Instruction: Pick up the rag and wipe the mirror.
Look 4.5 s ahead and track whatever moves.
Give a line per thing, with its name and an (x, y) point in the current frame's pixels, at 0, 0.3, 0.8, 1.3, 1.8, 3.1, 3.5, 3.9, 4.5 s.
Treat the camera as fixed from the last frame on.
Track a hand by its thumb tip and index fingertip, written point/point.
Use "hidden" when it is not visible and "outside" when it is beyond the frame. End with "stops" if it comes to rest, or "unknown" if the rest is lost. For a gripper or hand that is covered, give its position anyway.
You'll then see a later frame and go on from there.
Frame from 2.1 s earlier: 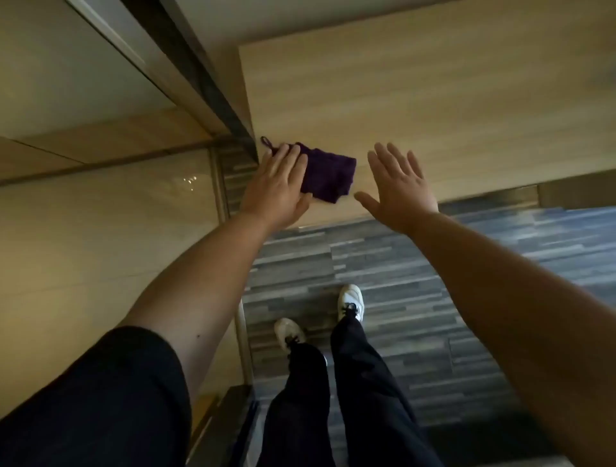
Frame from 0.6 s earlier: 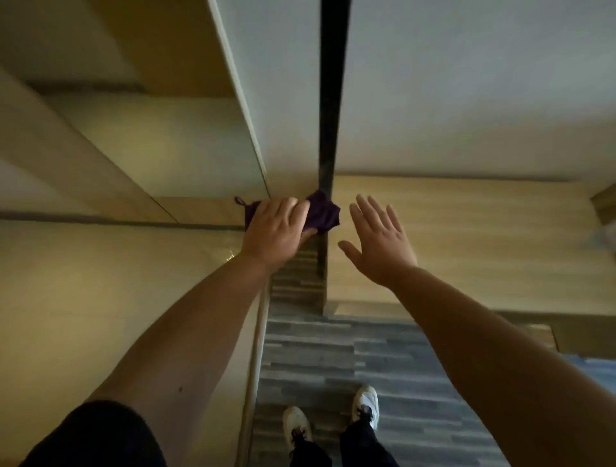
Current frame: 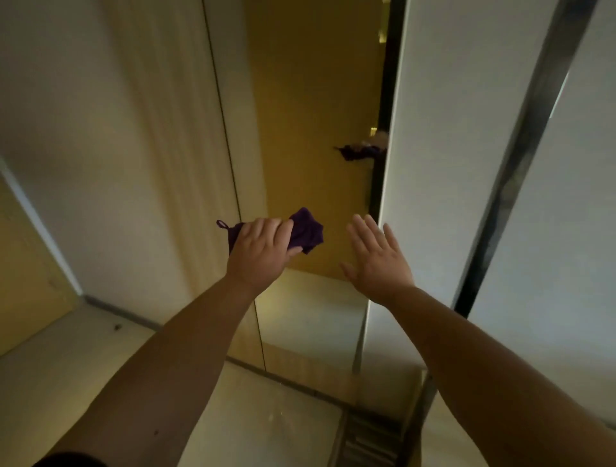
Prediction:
purple rag: (279, 234) (249, 173) (235, 69) (216, 27) outside (243, 57) outside (278, 41) (284, 1)
left hand: (298, 244)/(282, 223) (269, 181)/(251, 161) (252, 77)/(234, 57) (233, 35)/(218, 11) outside (252, 69)/(247, 42) outside (293, 54)/(292, 24) (294, 11)/outside
right hand: (339, 257)/(350, 222) (313, 190)/(324, 153) (292, 82)/(300, 53) (272, 30)/outside (278, 3)/outside (326, 4)/outside (326, 1)/outside (331, 3)/outside outside

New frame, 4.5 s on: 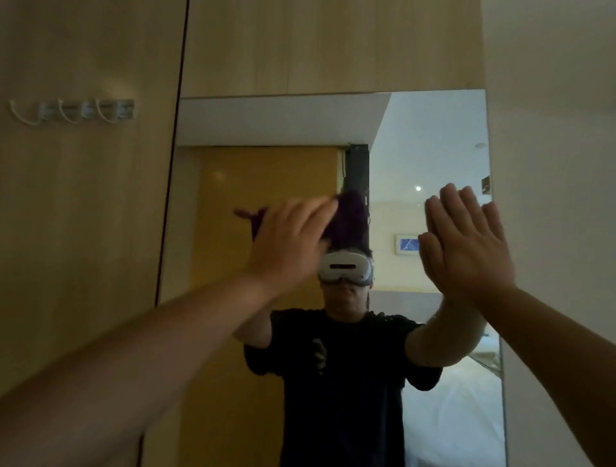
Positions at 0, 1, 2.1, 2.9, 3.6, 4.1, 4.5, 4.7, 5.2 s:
purple rag: (310, 225) (361, 349) (418, 311) (453, 107) (451, 376) (252, 321) (156, 296) (179, 265) (190, 466)
left hand: (323, 237)/(328, 204) (378, 366)/(384, 334) (446, 334)/(442, 289) (482, 113)/(474, 82) (471, 394)/(485, 361) (273, 333)/(272, 301) (177, 310)/(174, 274) (199, 280)/(200, 243) outside/(219, 448)
right hand: (428, 231)/(437, 198) (503, 221)/(502, 198) (520, 250)/(520, 221) (518, 277)/(521, 242) (528, 272)/(523, 241) (374, 328)/(383, 284) (272, 358)/(285, 314) (288, 347)/(301, 306) (292, 343)/(305, 305)

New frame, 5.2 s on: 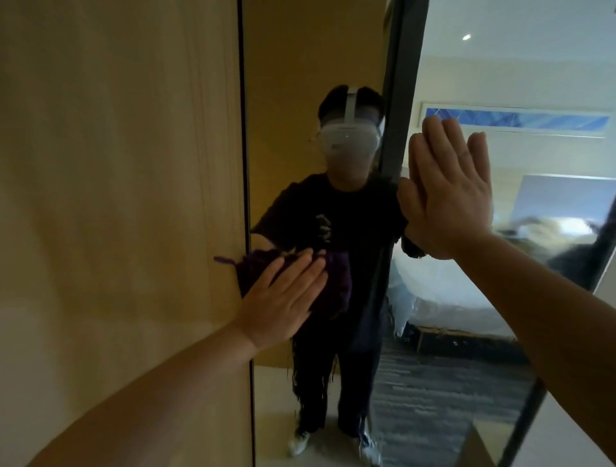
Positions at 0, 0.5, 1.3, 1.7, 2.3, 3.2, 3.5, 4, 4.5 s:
purple rag: (295, 282) (307, 258) (348, 341) (388, 253) (444, 253) (567, 93) (531, 215) (500, 306) (586, 205)
left hand: (312, 299)/(322, 268) (313, 260)/(333, 240) (360, 347)/(372, 328) (388, 258)/(413, 232) (464, 271)/(476, 237) (576, 116)/(599, 70) (552, 233)/(570, 192) (504, 306)/(529, 288) (613, 222)/outside
right hand: (409, 172)/(425, 129) (472, 202)/(497, 155) (492, 205)/(518, 159) (539, 207)/(573, 159) (557, 215)/(582, 174) outside outside outside outside

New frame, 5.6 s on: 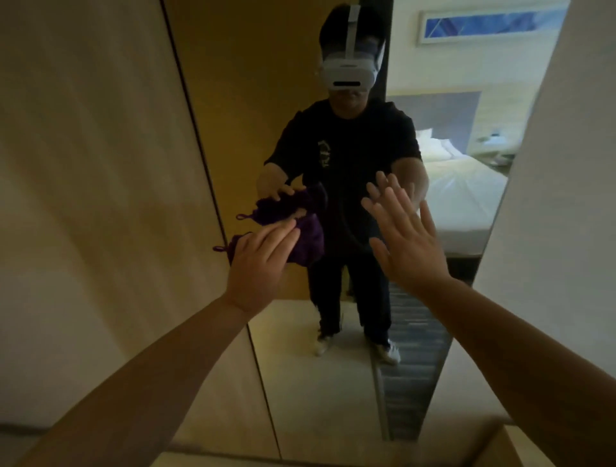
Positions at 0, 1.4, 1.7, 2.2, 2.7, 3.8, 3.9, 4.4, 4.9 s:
purple rag: (279, 243) (283, 337) (314, 204) (319, 338) (348, 235) (417, 227) (431, 195) (399, 338) (467, 176)
left hand: (282, 250)/(292, 229) (291, 336)/(302, 326) (319, 213)/(329, 192) (328, 342)/(339, 330) (354, 236)/(367, 220) (421, 228)/(434, 212) (438, 205)/(451, 184) (409, 346)/(424, 332) (475, 187)/(489, 166)
right hand: (373, 236)/(374, 199) (349, 242)/(351, 217) (386, 254)/(399, 220) (388, 276)/(399, 251) (420, 265)/(430, 236) (489, 263)/(496, 236) (497, 258)/(504, 231) (481, 262)/(490, 239) (493, 268)/(488, 243)

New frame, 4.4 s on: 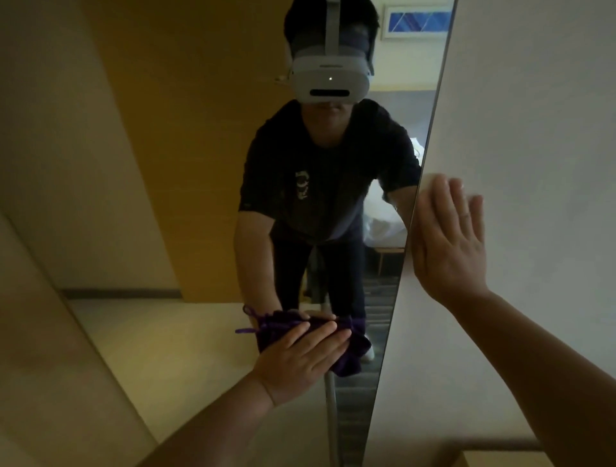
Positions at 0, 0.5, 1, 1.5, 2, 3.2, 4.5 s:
purple rag: (313, 345) (374, 52) (341, 358) (225, 320) (128, 330) (176, 435) (217, 431)
left hand: (326, 355)/(347, 334) (387, 71)/(409, 29) (353, 372)/(375, 349) (233, 319)/(255, 302) (140, 328)/(142, 314) (188, 432)/(199, 420) (227, 427)/(241, 419)
right hand: (416, 224)/(428, 187) (434, 232)/(426, 193) (428, 226)/(428, 192) (336, 284)/(341, 239) (223, 347)/(220, 311) (229, 355)/(230, 331) (293, 361)/(303, 334)

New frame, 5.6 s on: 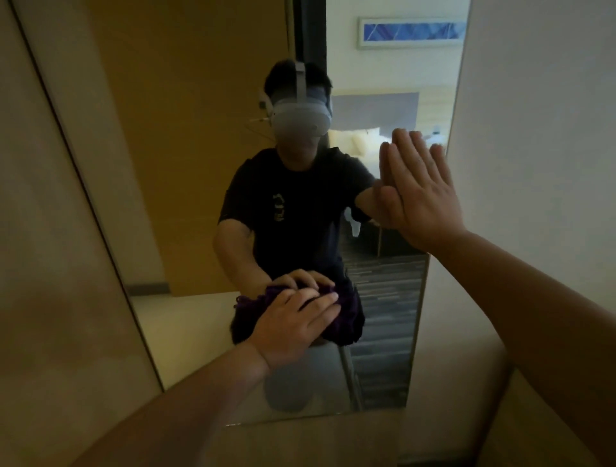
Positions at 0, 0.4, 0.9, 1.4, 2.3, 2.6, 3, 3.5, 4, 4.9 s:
purple rag: (303, 313) (346, 84) (345, 322) (383, 189) (368, 324) (273, 355) (181, 347) (195, 327) (211, 440) (254, 423)
left hand: (320, 311)/(334, 298) (370, 104)/(375, 58) (360, 330)/(375, 310) (389, 196)/(407, 174) (382, 331)/(394, 316) (277, 353)/(291, 337) (189, 345)/(195, 329) (210, 331)/(213, 315) (217, 449)/(234, 428) (265, 429)/(279, 417)
right hand: (384, 183)/(393, 142) (411, 187)/(424, 145) (417, 186)/(425, 146) (451, 199)/(471, 160) (451, 198)/(472, 160) (365, 289)/(381, 244) (266, 334)/(270, 299) (267, 327)/(268, 294) (270, 324)/(269, 294) (319, 297)/(321, 269)

